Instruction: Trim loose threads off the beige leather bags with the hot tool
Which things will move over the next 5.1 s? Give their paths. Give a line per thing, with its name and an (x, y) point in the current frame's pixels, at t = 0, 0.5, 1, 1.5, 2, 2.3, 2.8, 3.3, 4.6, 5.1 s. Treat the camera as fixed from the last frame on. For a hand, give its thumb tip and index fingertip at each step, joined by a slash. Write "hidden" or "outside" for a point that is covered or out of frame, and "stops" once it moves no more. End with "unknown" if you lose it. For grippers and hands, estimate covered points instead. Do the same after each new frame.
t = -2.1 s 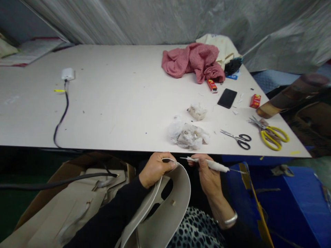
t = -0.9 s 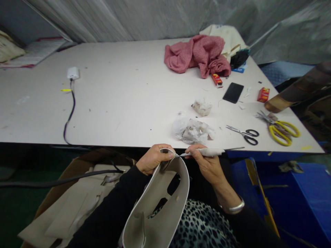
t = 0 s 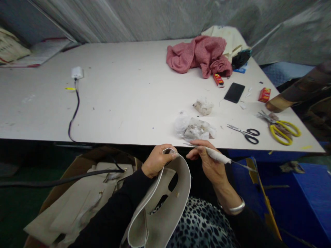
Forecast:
beige leather bag: (159, 203) (160, 221) (157, 231) (165, 209) (163, 184) (139, 217) outside outside (159, 217) (170, 204)
white wrapped metal-tipped tool: (215, 155) (187, 171) (188, 179) (189, 166) (202, 169) (237, 181) (209, 201) (190, 190) (202, 173) (221, 145)
left hand: (180, 156)/(176, 157) (175, 162)/(173, 164) (167, 172)/(170, 170) outside (144, 213)/(146, 217) (80, 242)/(89, 235) (144, 180)/(135, 188) (162, 165)/(155, 181) (186, 167)/(185, 164) (188, 161)/(188, 161)
right hand: (197, 146)/(191, 145) (172, 169)/(175, 166) (173, 173)/(177, 173) (177, 160)/(183, 163) (189, 164)/(191, 169) (217, 166)/(213, 167) (181, 196)/(184, 177) (176, 182)/(179, 179) (191, 164)/(188, 160) (206, 137)/(207, 136)

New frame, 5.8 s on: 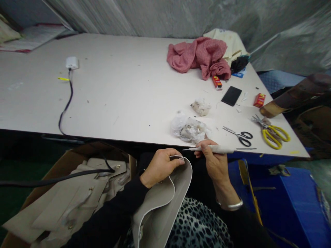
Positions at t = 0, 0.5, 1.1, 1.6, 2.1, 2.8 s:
beige leather bag: (161, 205) (163, 210) (162, 208) (156, 203) (155, 208) (155, 212)
white wrapped metal-tipped tool: (217, 149) (214, 154) (216, 154) (216, 142) (215, 148) (206, 156)
left hand: (183, 161)/(183, 162) (185, 164)/(186, 164) (183, 164)/(182, 166) (174, 156)/(173, 157) (174, 158)/(172, 160) (179, 162)/(174, 162)
right hand: (202, 143)/(198, 148) (196, 150)/(194, 156) (202, 147)/(196, 156) (204, 135)/(202, 136) (198, 144)/(193, 147) (188, 154)/(187, 159)

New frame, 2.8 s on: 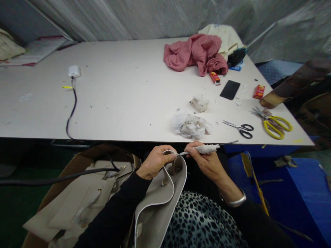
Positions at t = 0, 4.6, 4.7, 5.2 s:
white wrapped metal-tipped tool: (205, 149) (143, 227) (142, 216) (154, 200)
right hand: (188, 148)/(187, 153) (119, 239)/(112, 205) (124, 214)/(121, 193) (142, 183)/(135, 174)

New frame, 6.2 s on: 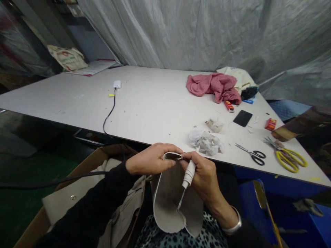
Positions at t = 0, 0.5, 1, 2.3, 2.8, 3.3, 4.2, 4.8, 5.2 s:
beige leather bag: (175, 196) (161, 180) (180, 189) (185, 195) (186, 195) (176, 190) (177, 193) stops
white wrapped metal-tipped tool: (189, 174) (224, 170) (229, 155) (224, 160) (225, 161) (232, 154) (219, 158) (213, 157) (209, 153)
left hand: (174, 162)/(186, 156) (159, 139)/(158, 142) (193, 158)/(190, 159) (199, 163)/(198, 164) (199, 164)/(197, 165) (185, 153)/(183, 154) (187, 158)/(183, 159) (188, 159)/(185, 159) (189, 159)/(186, 159)
right hand: (181, 161)/(181, 160) (209, 154)/(205, 147) (218, 146)/(218, 147) (210, 154)/(207, 159) (210, 155)/(206, 161) (221, 145)/(218, 147) (204, 151)/(201, 155) (197, 153)/(195, 157) (195, 152)/(194, 156)

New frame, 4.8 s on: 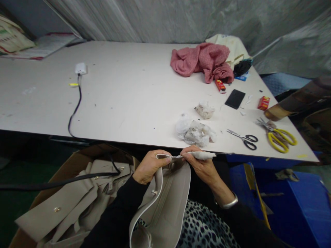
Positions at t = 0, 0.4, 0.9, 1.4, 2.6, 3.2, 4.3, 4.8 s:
beige leather bag: (163, 205) (164, 204) (163, 205) (163, 202) (151, 181) (154, 179) (142, 227) (142, 208)
white wrapped metal-tipped tool: (202, 156) (197, 150) (191, 147) (217, 163) (177, 173) (187, 176) (190, 181) (216, 167)
left hand: (174, 160)/(172, 158) (175, 159)/(172, 159) (175, 159)/(172, 159) (171, 159)/(168, 159) (124, 187)/(123, 190) (127, 186)/(121, 193) (168, 187)/(178, 171) (165, 154)/(161, 153)
right hand: (184, 153)/(182, 157) (181, 151)/(180, 155) (177, 149)/(176, 154) (200, 154)/(194, 152) (168, 170)/(175, 164) (178, 171)/(184, 167) (174, 178)/(184, 174) (204, 154)/(199, 147)

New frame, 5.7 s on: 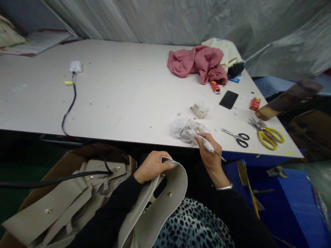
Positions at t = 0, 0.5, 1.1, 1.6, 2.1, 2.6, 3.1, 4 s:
beige leather bag: (154, 205) (155, 207) (157, 210) (156, 204) (142, 198) (147, 198) (148, 201) (149, 205)
white wrapped metal-tipped tool: (207, 145) (206, 160) (202, 160) (214, 152) (212, 142) (200, 148) (191, 151) (183, 163)
left hand: (174, 165)/(173, 166) (176, 167)/(174, 166) (176, 168)/(175, 169) (175, 162)/(171, 163) (160, 149)/(157, 149) (163, 153)/(160, 153) (165, 154)/(162, 154) (165, 155)/(162, 155)
right hand: (197, 137)/(198, 136) (191, 155)/(188, 158) (187, 156)/(185, 162) (200, 145)/(195, 149) (201, 136)/(199, 135) (187, 145)/(182, 146) (176, 149)/(173, 151) (175, 154)/(170, 153)

